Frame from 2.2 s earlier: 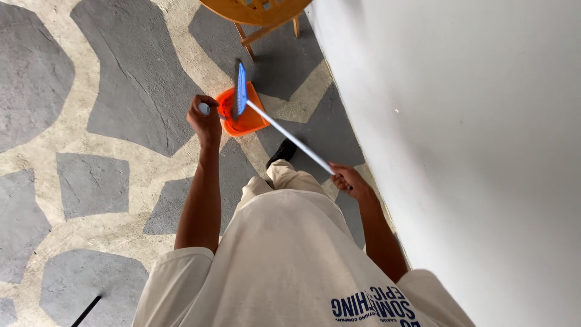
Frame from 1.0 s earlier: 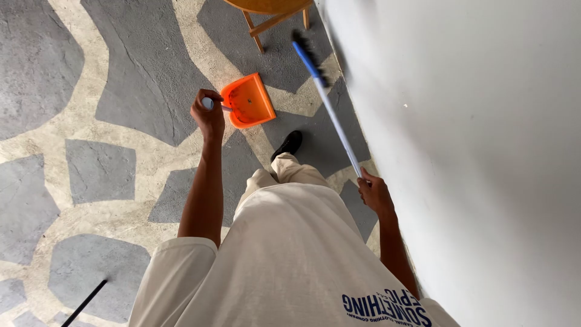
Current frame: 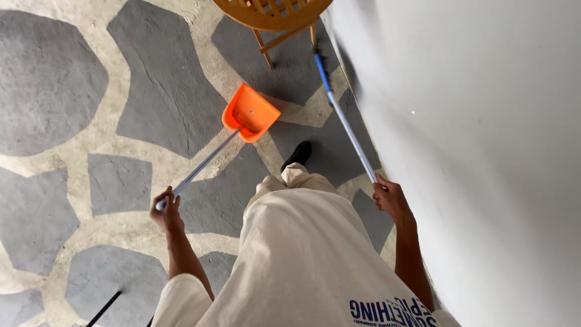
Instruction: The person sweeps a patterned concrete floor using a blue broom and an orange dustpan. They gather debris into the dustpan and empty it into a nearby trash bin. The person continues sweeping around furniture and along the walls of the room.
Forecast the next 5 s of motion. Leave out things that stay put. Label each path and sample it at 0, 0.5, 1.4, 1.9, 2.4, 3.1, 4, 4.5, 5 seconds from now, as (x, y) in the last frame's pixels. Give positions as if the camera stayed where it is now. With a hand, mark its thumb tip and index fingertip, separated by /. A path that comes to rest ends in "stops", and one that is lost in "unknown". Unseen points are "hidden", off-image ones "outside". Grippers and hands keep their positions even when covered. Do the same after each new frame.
blue broom: (330, 95) (310, 102) (187, 53) (194, 24) (216, 19) (208, 8) (166, 16) (184, 34) (218, 71)
orange long-handled dustpan: (250, 114) (209, 112) (85, 74) outside outside outside outside outside outside
left hand: (170, 192)/(168, 191) (149, 210)/(146, 210) (0, 114)/outside outside outside outside outside outside outside
right hand: (374, 185)/(374, 176) (356, 172)/(355, 168) (211, 129)/(211, 131) (198, 122)/(208, 118) (183, 77)/(195, 77) (133, 76)/(150, 77) (92, 69)/(114, 68) (65, 100)/(84, 108) (160, 110)/(169, 115)

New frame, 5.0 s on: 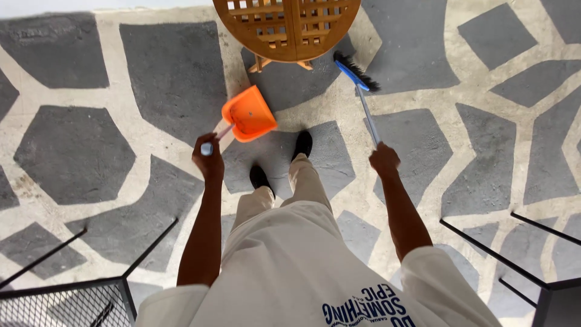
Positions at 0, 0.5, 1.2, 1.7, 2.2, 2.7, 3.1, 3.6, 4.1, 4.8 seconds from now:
blue broom: (360, 90) (294, 102) (313, 81) (271, 90) (282, 93) (309, 90) (300, 90) (360, 125) (272, 133) (313, 125)
orange long-handled dustpan: (248, 114) (259, 93) (266, 90) (263, 89) (263, 93) (260, 96) (260, 99) (223, 131) (211, 137) (207, 141)
left hand: (216, 138)/(216, 134) (234, 101)/(236, 97) (230, 103)/(233, 97) (227, 111)/(230, 104) (227, 110)/(231, 104) (227, 111)/(231, 105) (213, 132)/(216, 128) (179, 153)/(183, 153) (174, 142)/(177, 141) (177, 143)/(180, 143)
right hand: (374, 152)/(377, 150) (353, 149)/(351, 147) (392, 132)/(385, 125) (393, 143)/(385, 134) (363, 152)/(361, 148) (371, 162)/(369, 154) (389, 166)/(385, 160) (407, 183)/(407, 177) (320, 192)/(321, 191) (355, 211)/(359, 202)

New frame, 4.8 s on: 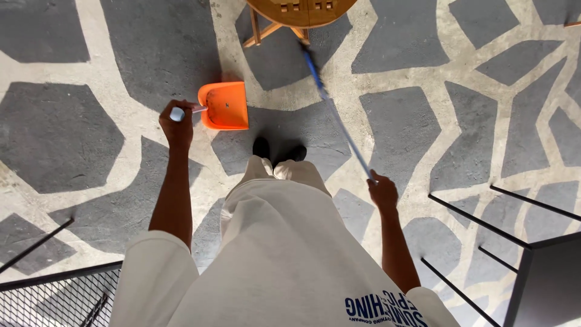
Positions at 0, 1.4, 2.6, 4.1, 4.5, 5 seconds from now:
blue broom: (324, 94) (298, 106) (347, 96) (395, 94) (323, 83) (378, 77)
orange long-handled dustpan: (223, 106) (240, 97) (257, 108) (310, 80) (322, 76) (327, 77)
left hand: (191, 108)/(195, 107) (224, 93)/(227, 91) (235, 116)/(239, 117) (299, 83)/(303, 84) (304, 72)/(310, 72) (307, 73)/(314, 72)
right hand: (368, 178)/(371, 170) (333, 176)/(333, 171) (375, 142)/(378, 142) (408, 161)/(406, 159) (376, 156)/(374, 152) (402, 147)/(401, 144)

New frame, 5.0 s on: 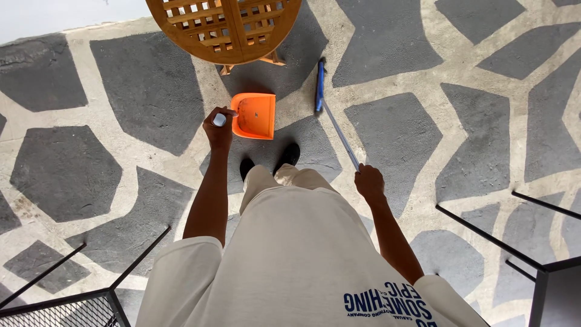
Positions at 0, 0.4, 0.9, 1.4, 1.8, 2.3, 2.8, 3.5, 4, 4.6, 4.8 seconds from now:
blue broom: (325, 104) (272, 104) (335, 97) (294, 103) (323, 98) (296, 99) (354, 114) (285, 113) (110, 100) outside outside
orange long-handled dustpan: (252, 116) (253, 120) (254, 120) (255, 119) (255, 121) (250, 124) (252, 122) (191, 128) (70, 162) (66, 158) (66, 155)
left hand: (232, 115)/(235, 115) (220, 121)/(223, 121) (226, 118)/(229, 117) (223, 129)/(227, 127) (227, 128)/(230, 127) (189, 153)/(187, 147) (182, 218)/(171, 211) (149, 228)/(145, 229) (45, 246)/(62, 246) (77, 253)/(59, 260) (59, 256)/(71, 253)
right hand: (356, 173)/(358, 169) (334, 174)/(334, 170) (361, 174)/(364, 166) (366, 178)/(367, 171) (356, 160)/(357, 157) (349, 184)/(351, 178) (382, 180)/(384, 177) (345, 179)/(348, 173) (205, 142)/(208, 137) (53, 80)/(47, 74) (82, 78)/(76, 71)

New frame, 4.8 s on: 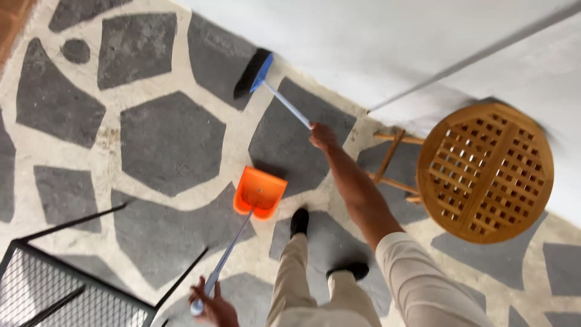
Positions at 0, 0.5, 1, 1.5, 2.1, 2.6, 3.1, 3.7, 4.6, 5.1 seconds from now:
blue broom: (266, 84) (324, 142) (323, 137) (351, 121) (347, 150) (339, 144) (362, 133) (350, 117) (329, 106) (354, 109)
orange long-handled dustpan: (260, 193) (267, 196) (283, 190) (275, 211) (276, 212) (290, 199) (284, 200) (283, 143) (291, 134) (276, 132)
left hand: (194, 291)/(199, 290) (206, 251)/(210, 258) (212, 262)/(215, 265) (218, 257)/(221, 259) (221, 255)/(226, 260) (235, 249)/(239, 257) (233, 235)/(238, 240) (247, 159)/(250, 165) (247, 142)/(251, 151) (211, 155)/(215, 159)
right hand: (313, 139)/(308, 127) (354, 230)/(354, 218) (339, 213)/(338, 199) (352, 211)/(354, 198) (366, 262)/(366, 246) (356, 224)/(356, 214) (396, 247)/(398, 237) (387, 178)/(386, 172) (389, 181)/(385, 174) (380, 176)/(382, 176)

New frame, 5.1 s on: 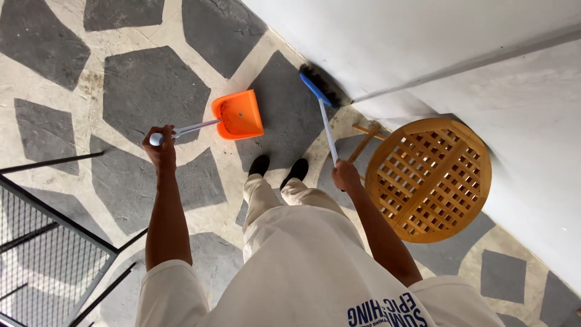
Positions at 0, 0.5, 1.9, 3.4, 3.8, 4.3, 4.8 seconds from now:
blue broom: (321, 104) (252, 122) (273, 137) (274, 112) (308, 137) (222, 103) (264, 137)
orange long-handled dustpan: (237, 115) (208, 122) (231, 110) (231, 110) (216, 103) stops
left hand: (170, 127)/(174, 132) (164, 116)/(167, 122) (214, 88)/(213, 93) (207, 83)/(202, 89) (181, 77)/(176, 82) (187, 78)/(183, 84) (188, 87)/(184, 92)
right hand: (332, 171)/(334, 170) (288, 184)/(289, 178) (290, 212)/(294, 211) (292, 209)/(291, 203) (301, 200)/(303, 197) (265, 194)/(263, 189) (268, 208)/(269, 202)

